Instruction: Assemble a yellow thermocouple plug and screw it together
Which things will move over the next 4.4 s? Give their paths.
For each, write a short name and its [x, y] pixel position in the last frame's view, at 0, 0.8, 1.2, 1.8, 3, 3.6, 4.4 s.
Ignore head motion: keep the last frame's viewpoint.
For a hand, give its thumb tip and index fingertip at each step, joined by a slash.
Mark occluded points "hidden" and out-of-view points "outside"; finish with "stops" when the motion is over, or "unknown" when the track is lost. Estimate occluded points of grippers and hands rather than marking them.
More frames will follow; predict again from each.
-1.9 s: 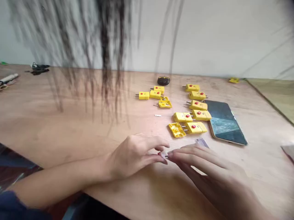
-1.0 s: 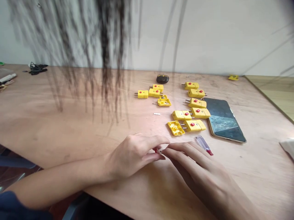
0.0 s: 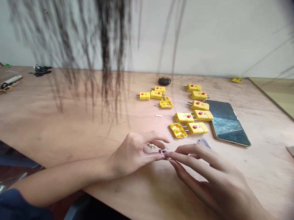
white switch with red button: [163, 152] [152, 129] [149, 131] [153, 138] [158, 145] [159, 146] [163, 149]
small brass contact piece: [151, 145] [151, 145] [146, 146] [152, 153] [159, 143] [161, 142] [162, 145]
left hand: [168, 158]/[169, 146] [157, 136]/[157, 128] [154, 136]/[153, 132] [158, 144]/[157, 141] [160, 150]/[165, 143] [161, 151]/[166, 142] [164, 156]/[171, 137]
right hand: [180, 161]/[167, 156] [167, 153]/[162, 139] [152, 146]/[150, 146] [157, 159]/[151, 150] [168, 152]/[161, 147] [169, 149]/[163, 144] [167, 153]/[171, 154]

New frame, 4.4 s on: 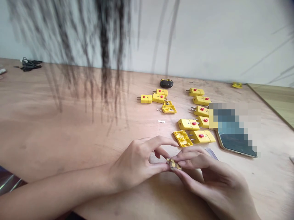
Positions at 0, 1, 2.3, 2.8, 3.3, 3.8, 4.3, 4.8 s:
white switch with red button: [170, 164] [171, 160] [170, 161] [171, 162] [175, 156] [174, 157] [170, 156] [167, 162]
small brass contact piece: [175, 164] [175, 159] [173, 160] [174, 161] [181, 162] [179, 164] [174, 162] [171, 167]
left hand: [171, 171]/[179, 150] [182, 173]/[177, 147] [177, 172]/[177, 150] [177, 168]/[175, 154] [182, 168]/[176, 158] [166, 164]/[175, 163] [164, 161]/[167, 163] [159, 164]/[159, 170]
right hand: [175, 168]/[181, 171] [180, 167]/[175, 163] [182, 168]/[177, 168] [178, 167]/[176, 167] [183, 163]/[188, 157] [179, 166]/[181, 163] [177, 165]/[177, 156] [171, 168]/[171, 157]

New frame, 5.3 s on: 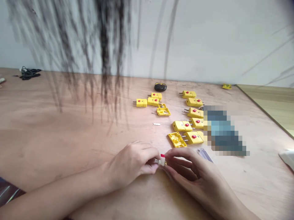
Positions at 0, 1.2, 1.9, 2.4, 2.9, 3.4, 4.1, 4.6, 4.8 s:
white switch with red button: [162, 159] [156, 183] [174, 160] [174, 165] [174, 170] [174, 175] [168, 168] [159, 166] [160, 174]
long yellow plug housing base: [177, 141] [170, 148] [170, 159] [172, 167] [175, 175] [175, 177] [169, 175] [158, 172] [158, 179]
left hand: [157, 165]/[156, 168] [168, 159]/[170, 156] [167, 173]/[172, 147] [171, 170]/[170, 157] [176, 186]/[170, 164] [176, 188]/[168, 166] [147, 131]/[159, 129] [166, 191]/[163, 166] [158, 191]/[167, 178]
right hand: [168, 167]/[166, 158] [166, 191]/[159, 200] [180, 164]/[172, 163] [186, 165]/[176, 168] [183, 172]/[172, 181] [176, 177]/[168, 172] [179, 167]/[171, 160] [174, 162]/[163, 154] [173, 141]/[162, 132]

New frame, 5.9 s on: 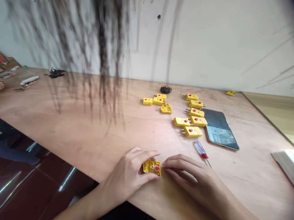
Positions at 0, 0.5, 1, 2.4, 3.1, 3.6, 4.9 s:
left hand: [156, 179]/[161, 154] [158, 178]/[162, 155] [158, 177]/[163, 155] [155, 174]/[165, 168] [156, 173]/[163, 160] [155, 171]/[160, 163] [154, 172]/[165, 161]
right hand: [171, 169]/[161, 169] [174, 176]/[159, 174] [172, 176]/[158, 174] [178, 193]/[155, 182] [172, 165]/[167, 162] [180, 169]/[165, 167] [176, 175]/[156, 167]

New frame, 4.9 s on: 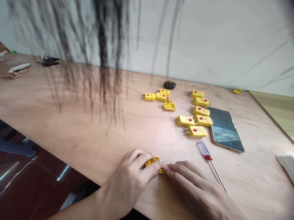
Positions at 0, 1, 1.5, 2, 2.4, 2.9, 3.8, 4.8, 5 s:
long yellow plug housing base: [155, 164] [157, 172] [159, 181] [162, 184] [162, 183] [160, 182] [160, 180] [162, 181] [159, 179]
flat metal prong: hidden [168, 176] [172, 188] [172, 188] [171, 187] [170, 187] stops
left hand: [155, 173]/[168, 162] [159, 179]/[169, 166] [166, 195]/[169, 161] [163, 181]/[164, 181] [161, 177]/[163, 177] [169, 203]/[164, 178] [164, 192]/[163, 179] [167, 195]/[165, 179] [162, 146]/[161, 138]
right hand: [179, 178]/[158, 169] [154, 115]/[156, 109] [174, 175]/[170, 167] [177, 184]/[172, 185] [185, 182]/[175, 184] [180, 183]/[168, 184] [180, 183]/[168, 183] [184, 189]/[168, 184] [182, 185]/[168, 181]

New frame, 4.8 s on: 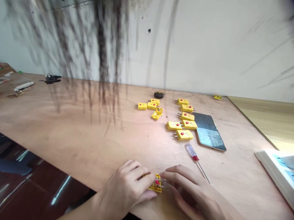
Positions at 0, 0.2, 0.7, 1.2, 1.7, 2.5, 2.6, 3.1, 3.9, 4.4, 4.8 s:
yellow plug cover shell: [156, 116] [156, 116] [154, 116] [142, 125] stops
square yellow cover with hole: [159, 111] [159, 111] [159, 111] [159, 111] [160, 109] [161, 157] [161, 155] [163, 157] stops
left hand: [160, 196]/[157, 181] [152, 150]/[152, 143] [153, 119]/[156, 111] [149, 119]/[148, 117] [148, 115]/[146, 113] [161, 166]/[163, 153] [163, 166]/[163, 156] [165, 168]/[168, 155] [149, 182]/[154, 182] [144, 177]/[150, 174] [146, 178]/[145, 182]
right hand: [174, 189]/[159, 185] [172, 185]/[160, 183] [175, 179]/[163, 181] [169, 119]/[168, 118] [156, 111]/[157, 107] [171, 160]/[161, 158] [170, 159]/[160, 158] [172, 157]/[168, 160] [172, 180]/[163, 183] [168, 180]/[161, 185] [167, 178]/[161, 185]

